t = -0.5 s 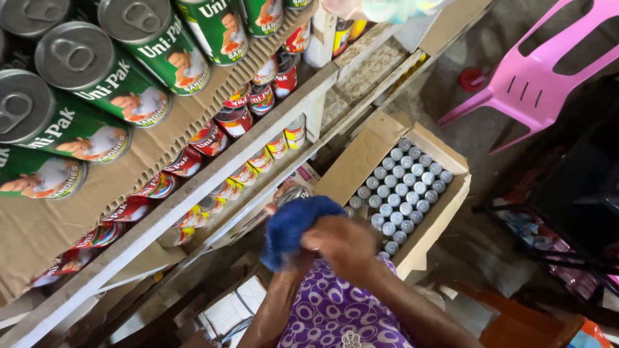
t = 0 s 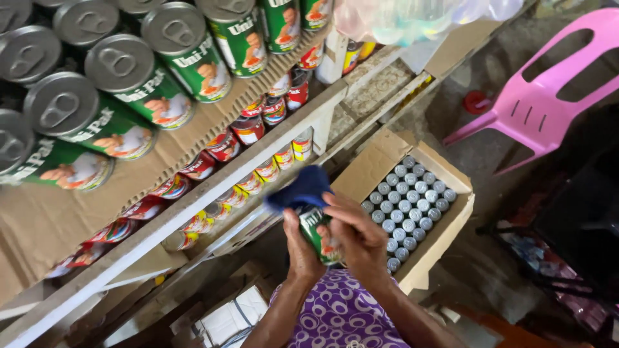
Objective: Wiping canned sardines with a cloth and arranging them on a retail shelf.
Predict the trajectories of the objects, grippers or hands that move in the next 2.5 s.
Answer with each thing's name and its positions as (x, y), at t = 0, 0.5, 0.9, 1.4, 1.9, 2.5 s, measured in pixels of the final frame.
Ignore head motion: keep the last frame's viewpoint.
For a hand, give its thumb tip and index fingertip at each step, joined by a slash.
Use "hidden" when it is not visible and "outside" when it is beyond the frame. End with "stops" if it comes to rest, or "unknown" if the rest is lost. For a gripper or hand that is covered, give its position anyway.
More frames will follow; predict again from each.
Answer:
blue cloth: (301, 189) (284, 206) (321, 216) (335, 207) (337, 217) (349, 220)
green Uni-Pak sardine can: (318, 233) (322, 229) (324, 227) (328, 223) (321, 215) (339, 239)
left hand: (286, 215)/(311, 205) (285, 215)/(306, 194) (291, 201)/(290, 191) (345, 224)/(329, 193) (311, 211)/(320, 194) (329, 232)/(338, 199)
right hand: (329, 231)/(323, 215) (304, 234)/(297, 193) (338, 203)/(325, 173) (350, 220)/(338, 202) (331, 234)/(329, 203) (341, 216)/(333, 208)

